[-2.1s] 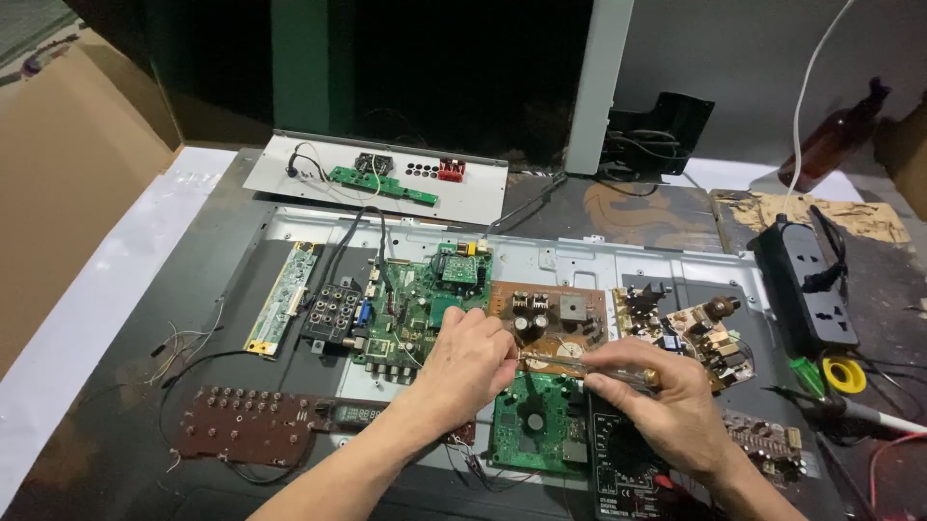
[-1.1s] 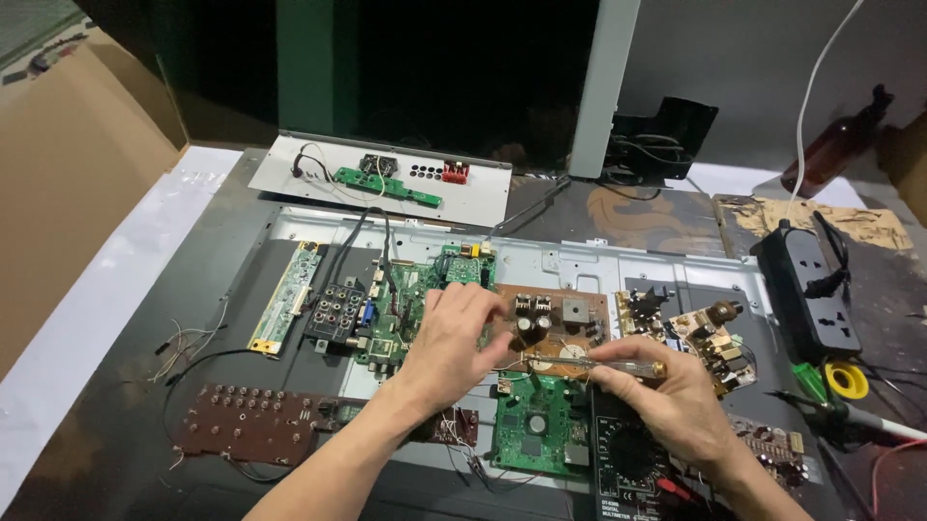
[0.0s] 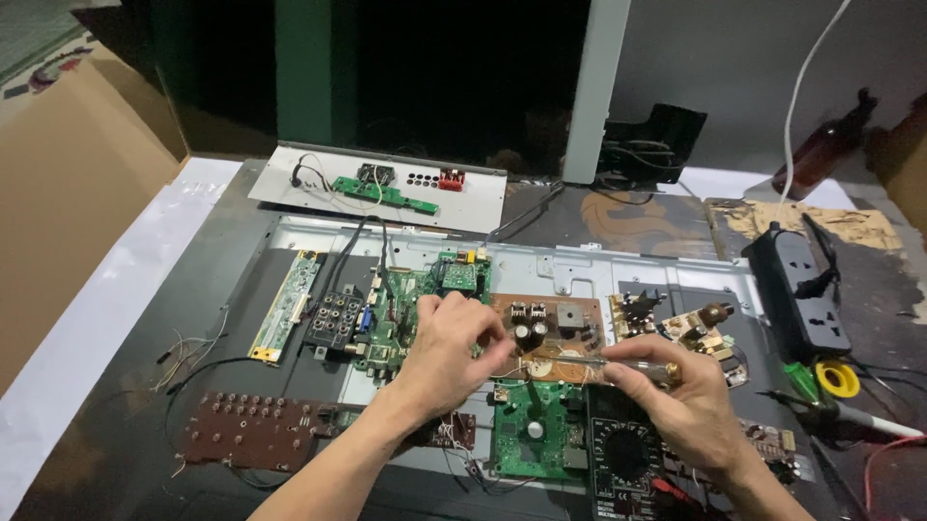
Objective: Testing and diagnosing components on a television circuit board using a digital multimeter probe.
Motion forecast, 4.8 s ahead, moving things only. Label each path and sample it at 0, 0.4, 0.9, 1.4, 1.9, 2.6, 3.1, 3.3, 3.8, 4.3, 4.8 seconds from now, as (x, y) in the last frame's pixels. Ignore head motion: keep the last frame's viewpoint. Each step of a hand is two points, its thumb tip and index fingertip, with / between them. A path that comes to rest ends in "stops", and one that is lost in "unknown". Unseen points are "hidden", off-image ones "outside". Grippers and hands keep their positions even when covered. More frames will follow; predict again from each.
left hand: (513, 345)/(503, 347) (532, 487)/(528, 437) (520, 477)/(515, 451) (519, 479)/(517, 443) (496, 379)/(501, 370) (479, 335)/(476, 325) (476, 339)/(474, 327) (476, 336)/(474, 324) (475, 340)/(473, 327) (471, 340)/(472, 321) (481, 348)/(471, 340)
right hand: (611, 372)/(603, 355) (615, 362)/(611, 362) (621, 358)/(614, 353) (625, 355)/(620, 352) (597, 356)/(595, 355) (620, 362)/(621, 360) (629, 360)/(627, 358) (628, 360)/(626, 358) (624, 364)/(623, 359) (617, 365)/(619, 356) (611, 369)/(602, 354)

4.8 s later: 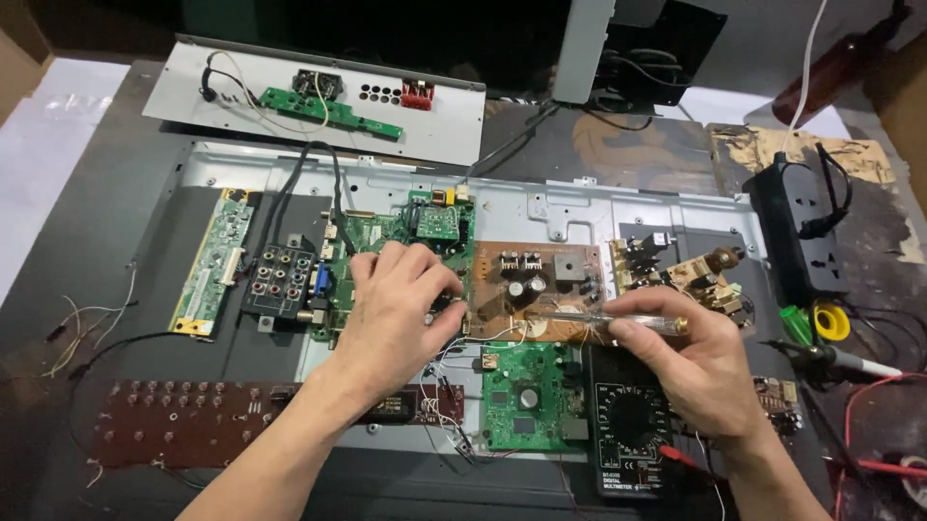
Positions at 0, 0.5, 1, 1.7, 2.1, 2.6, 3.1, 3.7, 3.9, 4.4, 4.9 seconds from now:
clear-handled tester screwdriver: (611, 320) (587, 334) (559, 354) (559, 353) (560, 354) (528, 335) (526, 347) (530, 340) (531, 338) (526, 333) (597, 306)
left hand: (464, 306)/(453, 298) (467, 317)/(456, 318) (465, 331)/(455, 325) (443, 286)/(443, 270) (440, 288)/(442, 270) (413, 283)/(420, 259) (414, 298)/(416, 257) (419, 306)/(417, 265) (416, 302)/(418, 266) (416, 303)/(418, 265) (484, 363)/(481, 330)
right hand: (617, 328)/(606, 311) (600, 356)/(578, 328) (567, 377)/(540, 345) (568, 371)/(543, 341) (569, 370)/(544, 338) (529, 352)/(508, 321) (525, 369)/(513, 326) (533, 362)/(521, 324) (534, 360)/(526, 329) (535, 360)/(532, 333) (605, 322)/(602, 300)

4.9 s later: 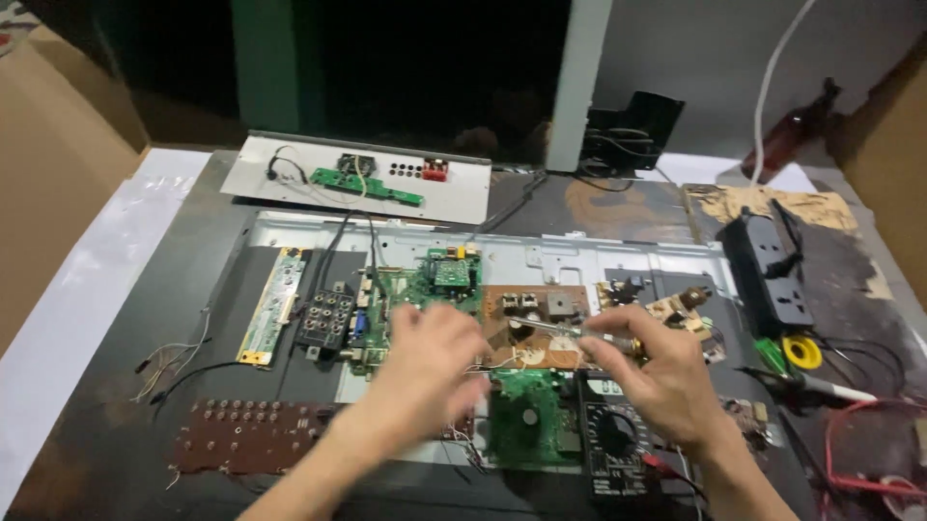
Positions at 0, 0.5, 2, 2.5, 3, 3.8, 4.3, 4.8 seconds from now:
clear-handled tester screwdriver: (579, 334) (588, 349) (507, 386) (502, 383) (514, 396) (509, 401) (516, 397) (518, 398)
left hand: (488, 385)/(485, 357) (512, 462)/(518, 425) (437, 334)/(444, 307) stops
right hand: (586, 347)/(584, 330) (591, 352)/(589, 343) (503, 405)/(499, 378) (504, 405)/(496, 376) (503, 410)/(500, 381) (496, 416)/(493, 392) (508, 410)/(504, 387) (510, 409)/(506, 387)

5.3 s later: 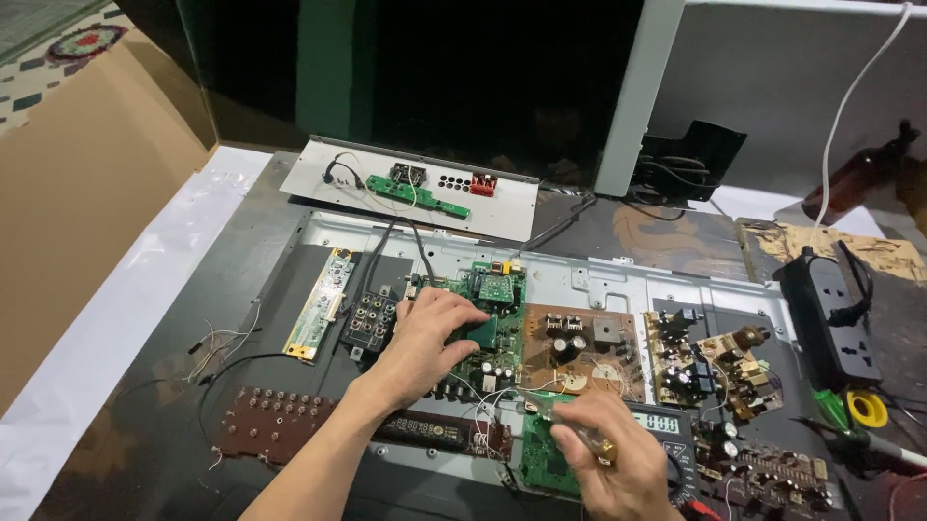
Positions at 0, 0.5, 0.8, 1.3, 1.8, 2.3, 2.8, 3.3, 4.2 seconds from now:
clear-handled tester screwdriver: (565, 424) (573, 414) (575, 413) (584, 410) (573, 410) (569, 412) (575, 409) (548, 425) (569, 411)
right hand: (560, 432)/(554, 414) (568, 421)/(563, 402) (571, 419)/(566, 400) (581, 416)/(574, 398) (567, 419)/(558, 402) (561, 423)/(558, 398) (566, 420)/(561, 399) (536, 441)/(531, 413) (565, 418)/(552, 391)

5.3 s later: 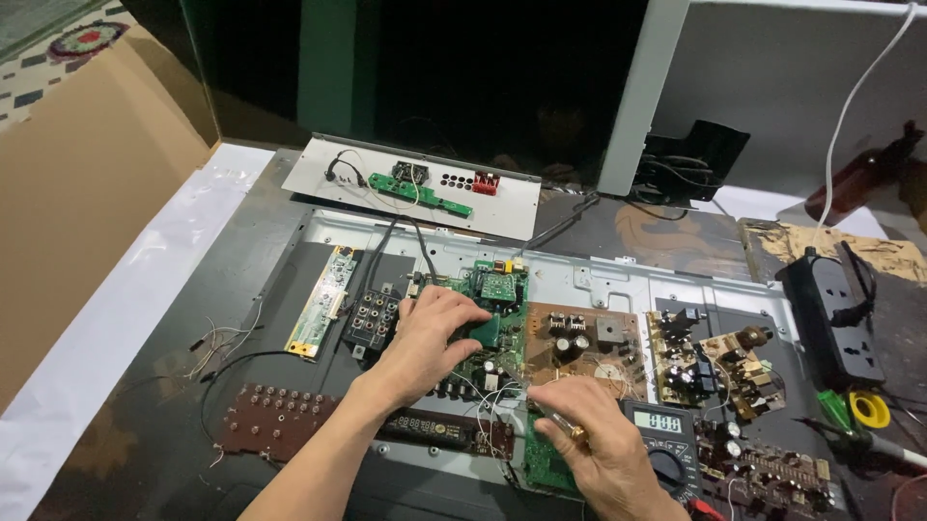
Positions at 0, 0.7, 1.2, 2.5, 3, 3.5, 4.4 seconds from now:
clear-handled tester screwdriver: (545, 410) (562, 397) (563, 389) (560, 386) (557, 391) stops
right hand: (541, 425)/(530, 390) (555, 411)/(547, 377) (557, 402)/(551, 373) (557, 406)/(551, 369) (552, 411)/(545, 374) stops

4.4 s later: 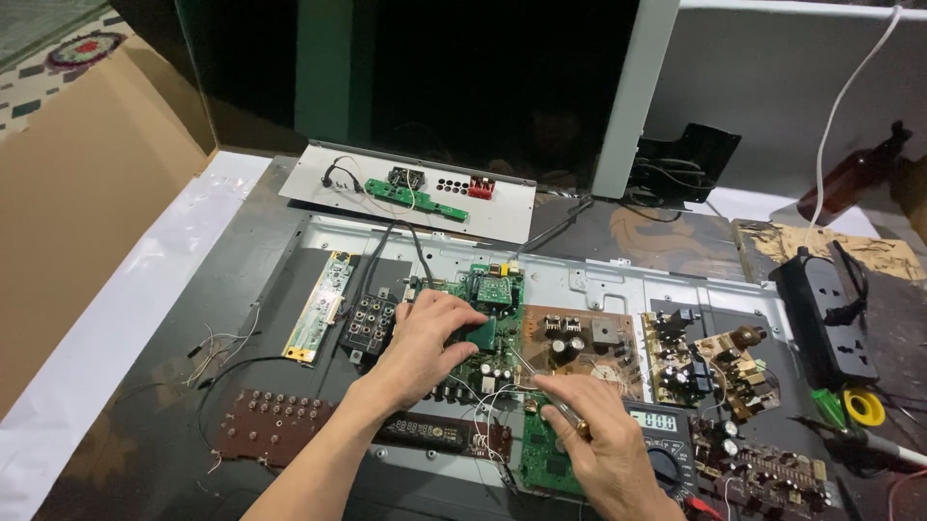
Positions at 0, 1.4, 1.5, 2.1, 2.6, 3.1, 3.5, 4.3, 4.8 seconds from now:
right hand: (546, 414)/(538, 379) (548, 410)/(544, 372) (548, 410)/(544, 374) (548, 410)/(544, 370) (548, 411)/(541, 371) (548, 412)/(542, 371) (549, 411)/(543, 369) (556, 405)/(554, 364) (560, 402)/(557, 364)

